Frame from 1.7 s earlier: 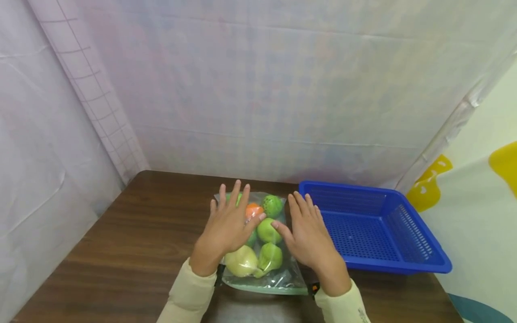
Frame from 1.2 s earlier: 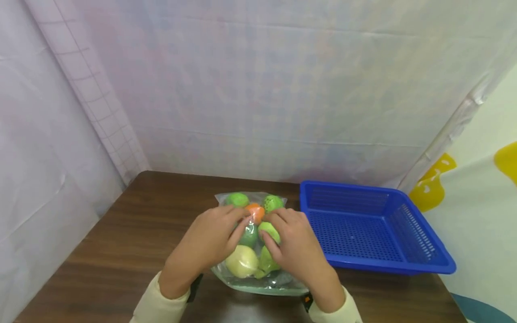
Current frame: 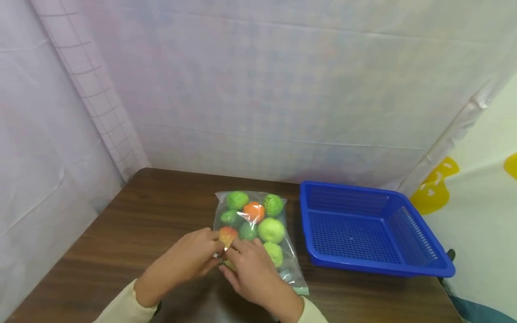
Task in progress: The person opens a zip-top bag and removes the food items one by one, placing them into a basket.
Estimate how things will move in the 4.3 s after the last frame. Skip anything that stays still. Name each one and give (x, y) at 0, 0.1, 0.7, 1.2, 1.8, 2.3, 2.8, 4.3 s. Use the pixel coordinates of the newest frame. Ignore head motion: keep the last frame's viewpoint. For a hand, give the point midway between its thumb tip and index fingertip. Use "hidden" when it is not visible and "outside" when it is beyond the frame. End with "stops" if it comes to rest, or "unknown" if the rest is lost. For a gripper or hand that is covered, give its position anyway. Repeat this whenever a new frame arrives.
clear zip-top bag: (255, 240) (256, 239) (256, 235) (255, 235) (250, 226) (244, 219) (241, 214) (243, 223)
left hand: (218, 259) (220, 255) (223, 240) (223, 236) (211, 229) (198, 221) (193, 217) (233, 226)
right hand: (221, 262) (223, 258) (222, 243) (226, 243) (234, 237) (248, 230) (265, 220) (284, 219)

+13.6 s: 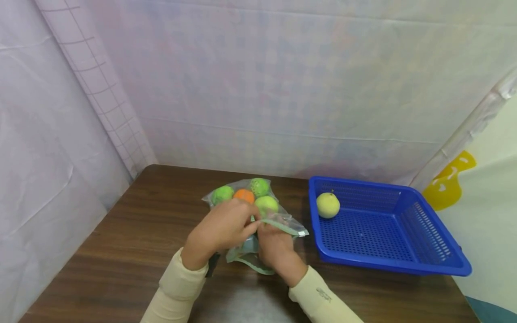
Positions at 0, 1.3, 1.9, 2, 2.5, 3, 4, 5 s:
light green toy leafy vegetable: hidden hidden (261, 226) (262, 226) (259, 235) (267, 242) (305, 198) (328, 199)
left hand: (258, 223) (254, 221) (253, 217) (252, 217) (251, 216) stops
right hand: (261, 235) (259, 240) (258, 244) (258, 245) (259, 246) (265, 245) (299, 200) (320, 196)

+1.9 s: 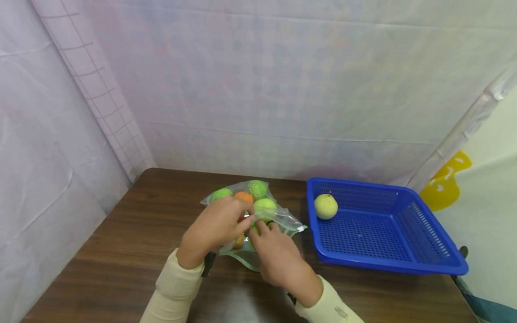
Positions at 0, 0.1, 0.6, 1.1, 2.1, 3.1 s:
light green toy leafy vegetable: (260, 228) (260, 228) (258, 237) (265, 244) (303, 199) (326, 200)
right hand: (257, 246) (257, 247) (257, 248) (264, 246) (297, 201) (318, 197)

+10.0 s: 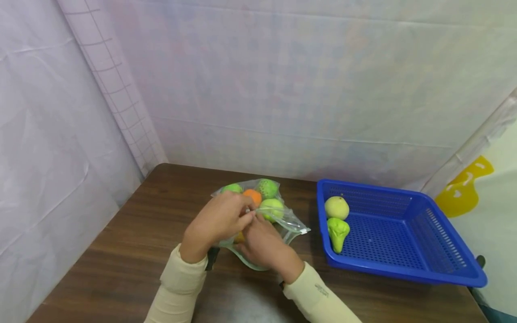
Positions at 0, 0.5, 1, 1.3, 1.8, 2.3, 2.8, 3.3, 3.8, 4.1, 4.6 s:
dark green avocado: hidden hidden hidden hidden (260, 222) (259, 223) (256, 230) (251, 242) (253, 247) (257, 251) (272, 239)
right hand: (234, 229) (238, 232) (246, 232) (249, 229) (249, 231) (249, 232) (248, 237) (245, 241) (247, 248) (252, 253) (264, 240)

